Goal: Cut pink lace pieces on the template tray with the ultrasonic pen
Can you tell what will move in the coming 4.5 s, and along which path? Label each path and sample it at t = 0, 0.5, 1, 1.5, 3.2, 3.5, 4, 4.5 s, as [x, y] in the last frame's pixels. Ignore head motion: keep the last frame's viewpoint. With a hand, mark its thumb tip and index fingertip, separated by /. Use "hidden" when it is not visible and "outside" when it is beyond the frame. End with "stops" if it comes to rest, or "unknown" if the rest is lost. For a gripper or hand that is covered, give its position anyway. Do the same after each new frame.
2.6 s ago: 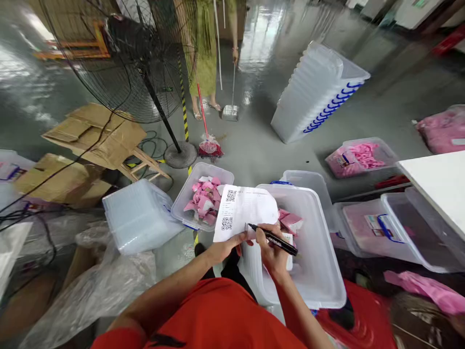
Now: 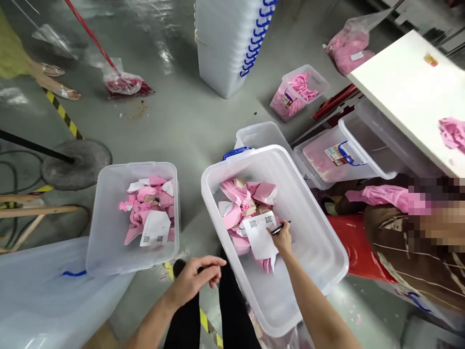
white QR-code paper slip: [261, 236] [315, 232] [372, 231] [323, 252] [324, 343] outside outside outside
black marker pen: [280, 228] [383, 232] [392, 257] [408, 297] hidden hidden hidden hidden
left hand: [219, 265]/[226, 265] [315, 282]/[301, 263] outside/[340, 266] [338, 322]/[295, 262] outside/[290, 333] unknown
right hand: [269, 227]/[280, 224] [360, 237]/[359, 223] [390, 254]/[390, 246] [388, 284]/[399, 275] unknown

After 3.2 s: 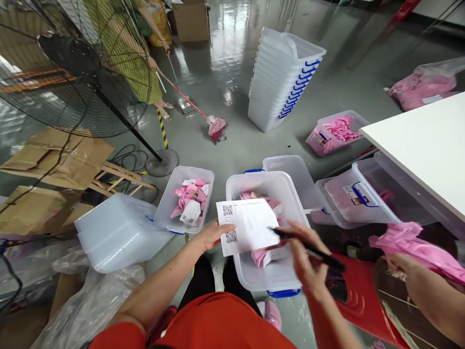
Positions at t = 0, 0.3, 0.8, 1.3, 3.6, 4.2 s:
white QR-code paper slip: [247, 225] [250, 222] [243, 222] [242, 220] [238, 233] hidden
black marker pen: [309, 248] [277, 253] [263, 250] [264, 246] [266, 230] [181, 266]
left hand: [237, 229]/[239, 223] [234, 229]/[237, 219] [229, 230]/[234, 221] [228, 226]/[232, 215] [217, 251]/[218, 238] [168, 290]/[176, 277]
right hand: [293, 237]/[290, 223] [257, 245]/[257, 241] [247, 243]/[246, 242] [248, 239]/[248, 240] [259, 231]/[260, 230] [163, 274]/[170, 274]

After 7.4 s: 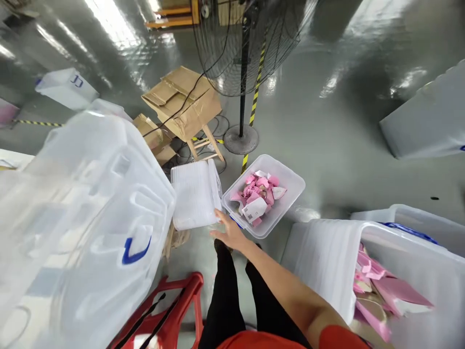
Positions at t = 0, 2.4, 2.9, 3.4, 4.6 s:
black marker pen: hidden [205, 228] [201, 223] [196, 216] [340, 293]
clear lid with blue handle: hidden [212, 189] [198, 184] [348, 186] outside
right hand: [210, 234]/[212, 210] [207, 201]/[210, 200] [193, 194]/[195, 195] unknown

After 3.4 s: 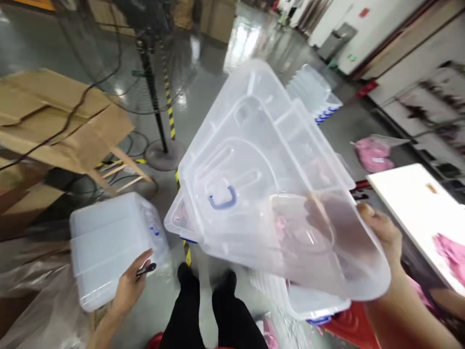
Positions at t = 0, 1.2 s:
black marker pen: [145, 269] [282, 255]
clear lid with blue handle: [269, 189] [324, 260]
left hand: [156, 261]/[158, 248] [291, 258]/[281, 248]
right hand: [351, 209]/[328, 212] [361, 321]/[348, 311]

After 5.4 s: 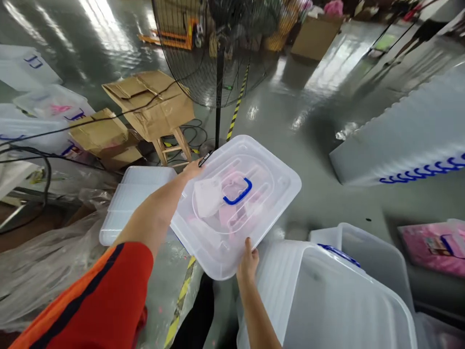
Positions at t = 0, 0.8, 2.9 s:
white QR-code paper slip: [208, 197] [204, 215] hidden
black marker pen: [205, 158] [189, 226] hidden
left hand: [207, 165]/[205, 161] [197, 232]/[204, 230] unknown
right hand: [248, 240]/[245, 241] [252, 279]/[256, 264] unknown

